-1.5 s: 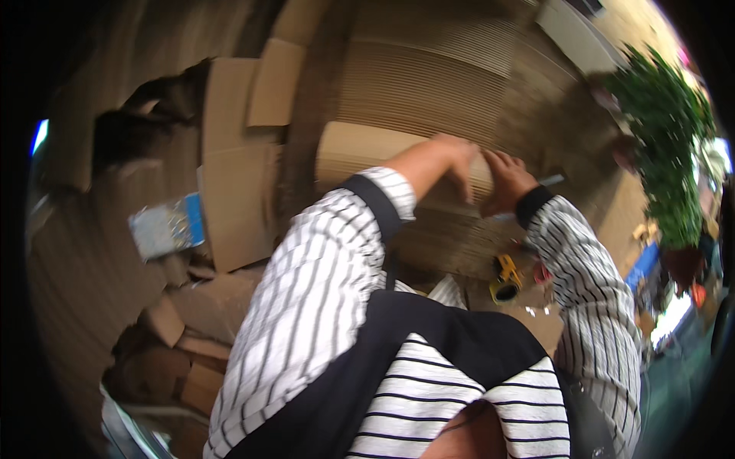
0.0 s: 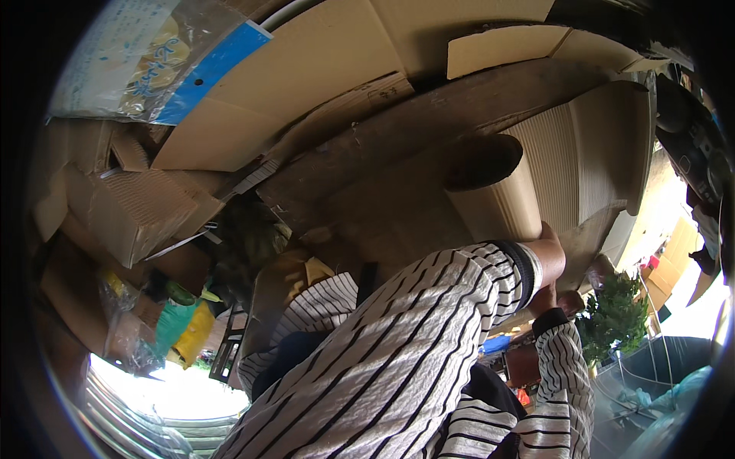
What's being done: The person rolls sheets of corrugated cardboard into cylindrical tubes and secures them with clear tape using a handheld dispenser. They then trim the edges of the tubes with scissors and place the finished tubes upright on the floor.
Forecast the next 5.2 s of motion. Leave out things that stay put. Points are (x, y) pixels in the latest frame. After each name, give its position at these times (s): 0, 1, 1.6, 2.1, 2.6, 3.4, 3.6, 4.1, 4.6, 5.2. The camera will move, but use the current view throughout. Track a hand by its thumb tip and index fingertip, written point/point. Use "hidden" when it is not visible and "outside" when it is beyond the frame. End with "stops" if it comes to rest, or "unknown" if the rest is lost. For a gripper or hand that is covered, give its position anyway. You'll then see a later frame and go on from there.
rolled corrugated cardboard tube: (503, 207) (423, 226) (430, 221) (428, 239) (430, 247) (427, 229) (416, 211) (399, 205) (404, 213) (415, 225)
red and black utility knife: hidden hidden hidden hidden (462, 297) (510, 280) (491, 214) (432, 158) (449, 196) (474, 251)
left hand: (484, 278)/(509, 259) (439, 283)/(468, 246) (425, 261)/(481, 242) (412, 272)/(466, 255) (408, 268)/(466, 250) (425, 273)/(473, 245) (425, 272)/(454, 245) (433, 278)/(438, 261) (416, 278)/(442, 258) (412, 268)/(459, 251)
right hand: (508, 296)/(532, 259) (452, 300)/(484, 256) (454, 276)/(471, 225) (452, 265)/(474, 232) (469, 321)/(468, 320) (499, 294)/(514, 281) (485, 241)/(496, 210) (445, 184)/(434, 148) (457, 218)/(452, 188) (482, 274)/(477, 250)

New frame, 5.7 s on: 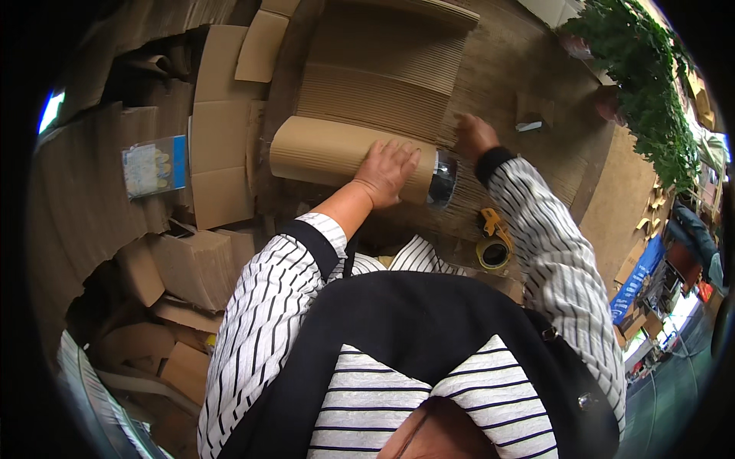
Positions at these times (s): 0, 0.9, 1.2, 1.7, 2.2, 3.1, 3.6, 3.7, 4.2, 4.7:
rolled corrugated cardboard tube: (361, 160) (352, 158) (356, 158) (359, 172) (360, 182) (362, 205) (355, 204) stops
red and black utility knife: (460, 147) (498, 155) stops
yellow tape dispenser: (494, 240) (494, 240) (494, 240) (494, 240) (494, 240) (497, 233) (482, 224) (479, 233) (439, 211) (434, 204)
left hand: (400, 197)/(417, 152) (403, 197)/(415, 152) (416, 159)/(416, 145) (428, 156)/(433, 151) (420, 169)/(423, 168) (395, 227)/(413, 203) (392, 220)/(411, 198) (396, 221)/(414, 200) (408, 226)/(421, 209) (411, 223)/(421, 215)
right hand: (457, 132)/(459, 120) (416, 197)/(427, 148) (421, 200)/(429, 148) (414, 218)/(426, 170) (415, 214)/(416, 188) (485, 244)/(508, 228) (486, 234)/(493, 223) (481, 244)/(489, 226) (438, 220)/(459, 187) (434, 215)/(458, 187)

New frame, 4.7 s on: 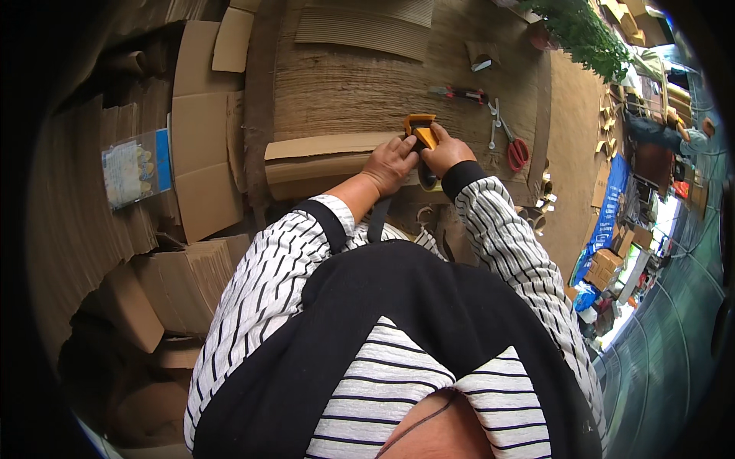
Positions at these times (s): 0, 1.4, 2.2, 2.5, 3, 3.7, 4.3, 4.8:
rolled corrugated cardboard tube: (342, 164) (357, 162) (354, 133) (348, 104) (360, 103) (354, 143) (362, 123) (361, 122)
yellow tape dispenser: (424, 140) (431, 226) (417, 175) (428, 129) (410, 154) (419, 189) (464, 232) (449, 174)
left hand: (405, 168)/(413, 157) (397, 173)/(408, 125) (384, 117)/(396, 88) (389, 121)/(406, 73) (389, 105)/(401, 65) (384, 143)/(403, 110) (386, 124)/(402, 74) (393, 135)/(407, 82)
right hand: (426, 152)/(437, 125) (415, 249)/(439, 216) (401, 197)/(420, 168) (406, 161)/(430, 130) (397, 176)/(409, 151) (397, 211)/(419, 185) (442, 250)/(465, 225) (430, 202)/(456, 174)

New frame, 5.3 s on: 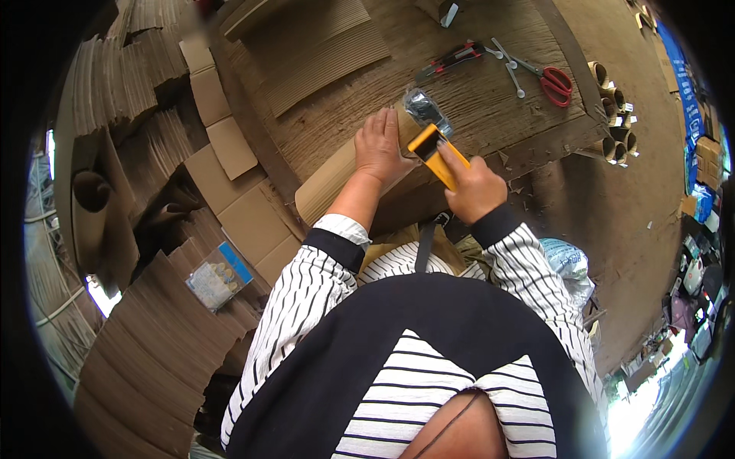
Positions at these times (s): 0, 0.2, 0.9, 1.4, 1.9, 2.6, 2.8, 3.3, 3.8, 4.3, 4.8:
rolled corrugated cardboard tube: (365, 166) (364, 156) (364, 135) (331, 107) (331, 101) (361, 149) (361, 151) (333, 132) (315, 115) (331, 128) (356, 154)
yellow tape dispenser: (438, 156) (439, 149) (439, 149) (389, 101) (398, 99) (404, 138) (446, 182) (405, 126) (418, 152) (402, 112) (415, 141)
left hand: (413, 159)/(391, 105) (410, 151)/(390, 96) (386, 127)/(379, 72) (375, 94)/(353, 43) (359, 82)/(347, 38) (384, 137)/(367, 88) (386, 141)/(364, 87) (343, 103)/(326, 69) (356, 103)/(325, 57) (350, 97)/(342, 64) (391, 149)/(375, 93)
right hand: (451, 186)/(441, 146) (452, 180)/(442, 141) (448, 179)/(444, 143) (406, 140)/(400, 96) (410, 122)/(404, 93) (419, 173)/(417, 135) (460, 214)/(457, 173) (417, 155)/(411, 122) (424, 179)/(419, 139) (416, 140)/(408, 108) (429, 179)/(427, 143)

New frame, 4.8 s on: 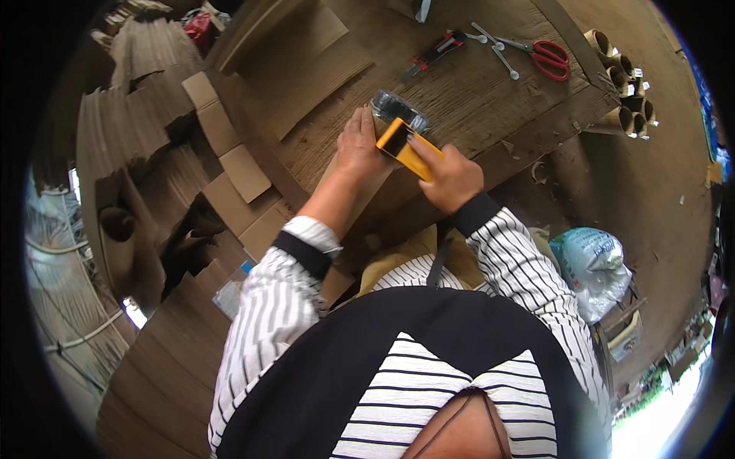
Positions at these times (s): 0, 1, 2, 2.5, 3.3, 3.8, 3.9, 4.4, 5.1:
rolled corrugated cardboard tube: (358, 169) (325, 136) (368, 166) (374, 175) (382, 132) (382, 136) (376, 154) (387, 202) (386, 176)
yellow tape dispenser: (407, 147) (388, 130) (510, 147) (472, 154) (492, 173) (434, 189) (433, 206) (440, 159) (495, 151)
left hand: (392, 158)/(365, 105) (357, 122)/(326, 73) (427, 174)/(423, 114) (416, 189)/(385, 137) (437, 136)/(433, 82) (456, 150)/(449, 95) (448, 165)/(437, 113) (434, 221)/(408, 187) (456, 188)/(448, 128)
right hand: (429, 183)/(418, 146) (409, 163)/(395, 125) (525, 171)/(516, 128) (489, 161)/(475, 153) (500, 183)/(497, 153) (438, 187)/(421, 174) (446, 208)/(424, 195) (462, 147)/(429, 137) (499, 160)/(486, 135)

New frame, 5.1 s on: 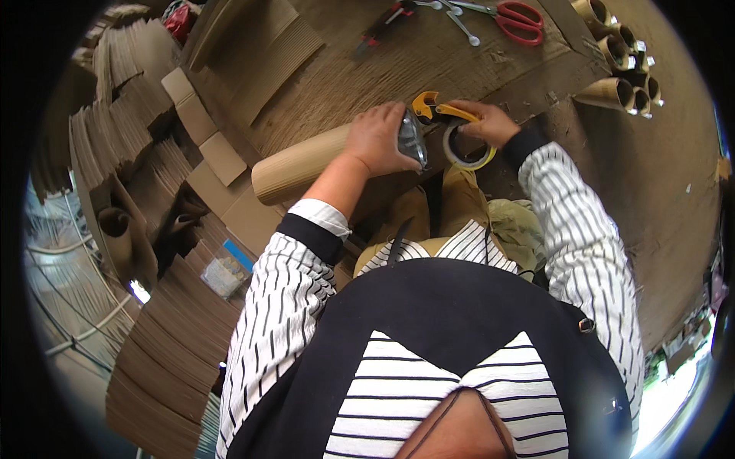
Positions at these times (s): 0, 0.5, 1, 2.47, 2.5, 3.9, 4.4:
rolled corrugated cardboard tube: (335, 158) (343, 150) (320, 121) (333, 89) (329, 90) (340, 206) (366, 223)
yellow tape dispenser: (455, 124) (440, 242) (401, 213) (504, 161) (505, 152) (498, 116) (487, 149)
left hand: (409, 165)/(398, 104) (409, 145)/(400, 94) (398, 104)/(386, 60) (260, 65)/(257, 61) (261, 65)/(257, 60) (349, 241)/(270, 171) (365, 254)/(343, 226)
right hand: (459, 134)/(446, 107) (448, 250)/(439, 217) (406, 224)/(402, 194) (502, 182)/(518, 144) (503, 176)/(520, 138) (503, 151)/(520, 82) (495, 189)/(516, 113)

